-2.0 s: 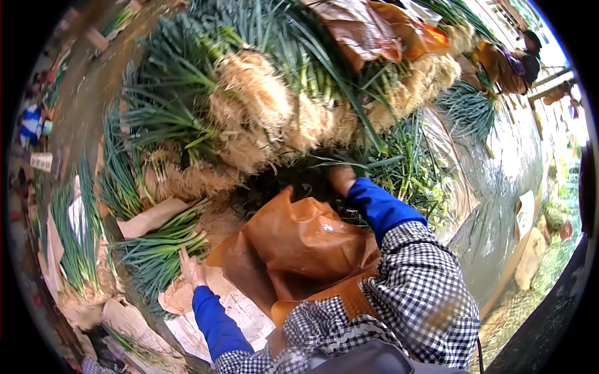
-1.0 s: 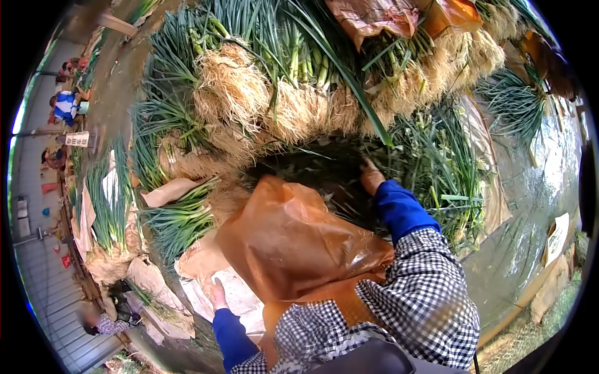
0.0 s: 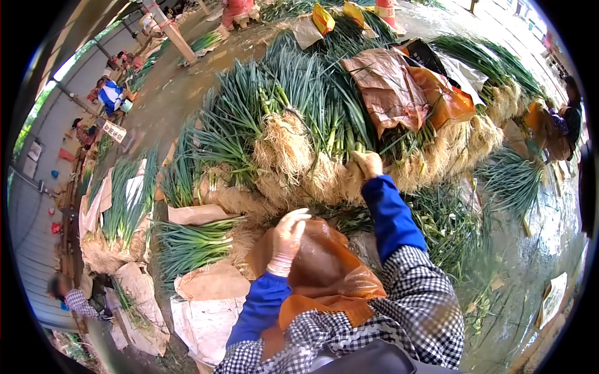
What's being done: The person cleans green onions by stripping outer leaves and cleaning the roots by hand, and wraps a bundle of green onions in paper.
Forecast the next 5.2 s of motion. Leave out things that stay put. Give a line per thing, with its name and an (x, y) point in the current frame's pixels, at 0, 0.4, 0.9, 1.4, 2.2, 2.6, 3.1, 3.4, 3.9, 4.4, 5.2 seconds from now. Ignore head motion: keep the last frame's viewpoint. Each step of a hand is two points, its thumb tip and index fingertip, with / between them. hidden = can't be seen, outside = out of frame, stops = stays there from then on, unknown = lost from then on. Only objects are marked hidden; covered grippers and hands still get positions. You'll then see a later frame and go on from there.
small bunch of green onions: (350, 140) (362, 187) (366, 197) (358, 196) (343, 195) (339, 197) (338, 199) (346, 198) (350, 197) (345, 187) (327, 179)
left hand: (303, 222)/(307, 217) (365, 232)/(368, 225) (365, 228)/(370, 224) (355, 231)/(356, 228) (344, 228)/(351, 230) (341, 227)/(348, 227) (334, 233)/(341, 229) (346, 227)/(349, 220) (349, 227)/(353, 221) (342, 220)/(338, 226) (336, 207)/(339, 202)
right hand: (350, 161)/(358, 158) (364, 213)/(365, 212) (386, 195)/(377, 201) (361, 195)/(364, 201) (347, 186)/(339, 189) (367, 232)/(375, 230) (342, 211)/(345, 216) (387, 233)/(392, 234) (369, 266)/(372, 266) (355, 207)/(348, 212) (365, 174)/(373, 174)

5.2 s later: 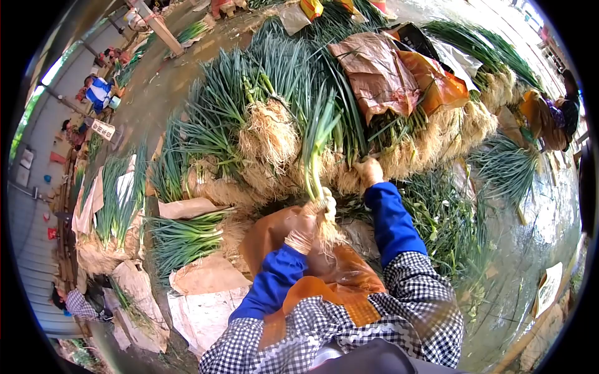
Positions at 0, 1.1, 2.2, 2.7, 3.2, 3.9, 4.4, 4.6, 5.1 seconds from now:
small bunch of green onions: (313, 168) (332, 186) (337, 193) (339, 194) (330, 192) (327, 193) (325, 190) (327, 192) (241, 160)
left hand: (323, 197)/(326, 192) (347, 222)/(344, 218) (346, 226)/(344, 222) (345, 224)/(351, 227) (332, 221)/(341, 216) (325, 222)/(334, 222) (326, 219)/(333, 223) (328, 222)/(339, 218) (254, 213)/(264, 194)
right hand: (354, 161)/(362, 161) (357, 205)/(355, 207) (368, 243)/(370, 246) (358, 193)/(349, 195) (343, 202)/(337, 200) (339, 221)/(342, 234) (334, 198)/(334, 203) (364, 268)/(366, 271) (330, 145)/(341, 147)

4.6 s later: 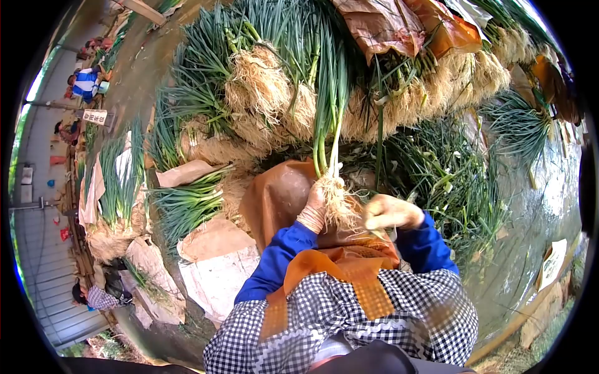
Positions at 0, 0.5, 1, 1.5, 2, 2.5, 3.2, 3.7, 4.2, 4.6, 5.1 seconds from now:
small bunch of green onions: (327, 140) (209, 114) (317, 142) (323, 146) (324, 145) (328, 148) (325, 148) (329, 146) (335, 148) (317, 143) (283, 136)
left hand: (330, 173)/(342, 168) (232, 174)/(241, 150) (354, 181)/(357, 180) (349, 178)/(349, 174) (348, 180)/(352, 177) (344, 180)/(348, 176) (342, 177)/(344, 174) (355, 183)/(353, 176) (359, 184)/(360, 174) (334, 180)/(346, 167) (312, 176)/(317, 154)
right hand: (370, 228)/(373, 230) (328, 88)/(341, 91) (359, 161)/(360, 161) (425, 193)/(422, 197) (363, 146)/(354, 152) (392, 165)/(394, 165) (375, 171)/(369, 174) (352, 170)/(363, 167) (365, 172)/(368, 177) (453, 193)/(458, 190) (334, 104)/(341, 110)

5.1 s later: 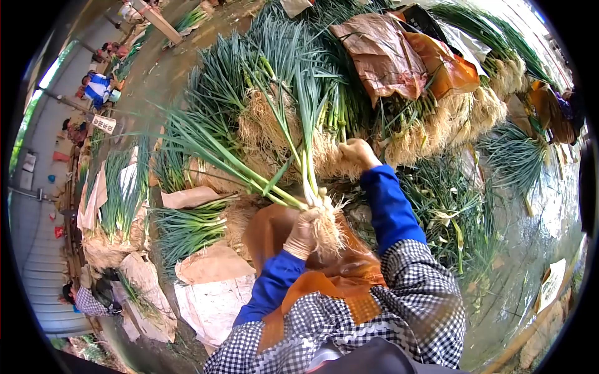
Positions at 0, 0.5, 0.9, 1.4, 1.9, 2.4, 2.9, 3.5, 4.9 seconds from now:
small bunch of green onions: (292, 173) (335, 186) (336, 186) (337, 189) (339, 188) (342, 188) (328, 186) (351, 197) (340, 198)
left hand: (317, 212)/(322, 191) (355, 225)/(362, 223) (353, 223)/(359, 221) (354, 220)/(359, 220) (356, 221)/(354, 217) (358, 222)/(359, 219) (348, 217)/(346, 209) (368, 234)/(372, 229) (352, 233)/(358, 229)
right hand: (340, 144)/(346, 150) (358, 180)/(361, 184) (369, 180)/(378, 168) (425, 218)/(431, 216) (369, 190)/(372, 197) (380, 197)/(379, 199) (404, 210)/(398, 215) (382, 226)/(374, 223) (389, 211)/(387, 206)

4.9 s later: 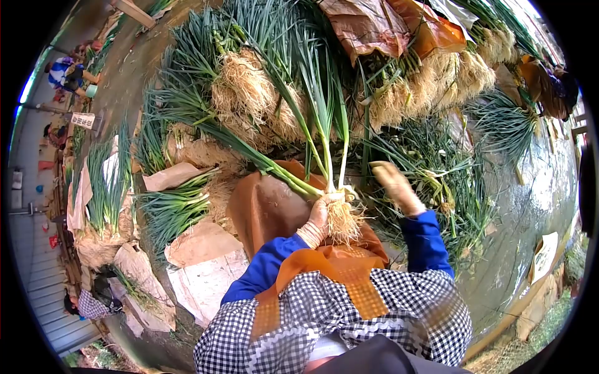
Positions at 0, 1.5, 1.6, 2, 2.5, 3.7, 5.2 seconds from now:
small bunch of green onions: (323, 159) (168, 277) (148, 276) (137, 232) (165, 216) (174, 216) (187, 208)
left hand: (338, 195)/(344, 192) (206, 317)/(207, 300) (189, 309)/(185, 292) (154, 227)/(154, 222) (181, 211)/(180, 203) (190, 210)/(192, 203) (191, 237)/(192, 235)
right hand: (376, 170)/(374, 166) (166, 235)/(158, 229) (131, 238)/(130, 236) (146, 233)/(148, 222) (197, 211)/(200, 217) (209, 194)/(209, 191) (176, 138)/(178, 128)

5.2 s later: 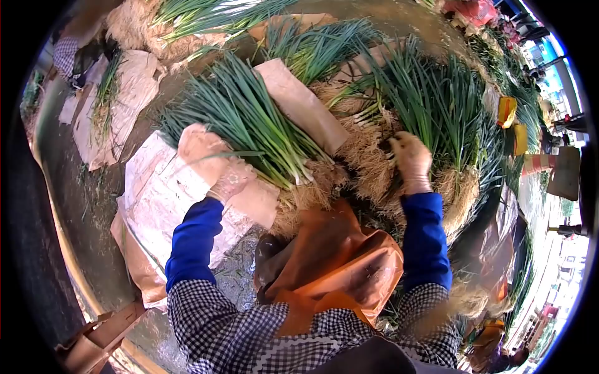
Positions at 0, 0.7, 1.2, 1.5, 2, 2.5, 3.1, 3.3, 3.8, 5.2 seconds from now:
large bundle of cleaned green onions: (260, 133) (260, 133) (247, 136) (224, 127) (216, 115) (191, 103) (254, 136) (247, 136) (186, 104) (312, 22)
brown wrapping paper: (229, 176) (207, 190) (224, 165) (256, 147) (243, 152) (247, 148) (217, 164) (213, 171) (237, 140) (299, 123)
left hand: (248, 178)/(251, 176) (225, 207)/(227, 201) (254, 180)/(252, 181) (263, 156)/(264, 149) (259, 151)/(255, 148) (237, 152)/(236, 148) (223, 165)/(220, 161) (219, 174)/(216, 168) (272, 166)/(271, 159) (243, 193)/(249, 190)
right hand: (394, 141)/(401, 137) (322, 130)/(332, 120) (299, 147)/(295, 141) (262, 184)/(263, 177) (263, 167)/(264, 162) (251, 182)/(251, 177) (299, 136)/(312, 117) (294, 113)/(304, 89) (249, 149)/(259, 142) (280, 161)/(268, 168)

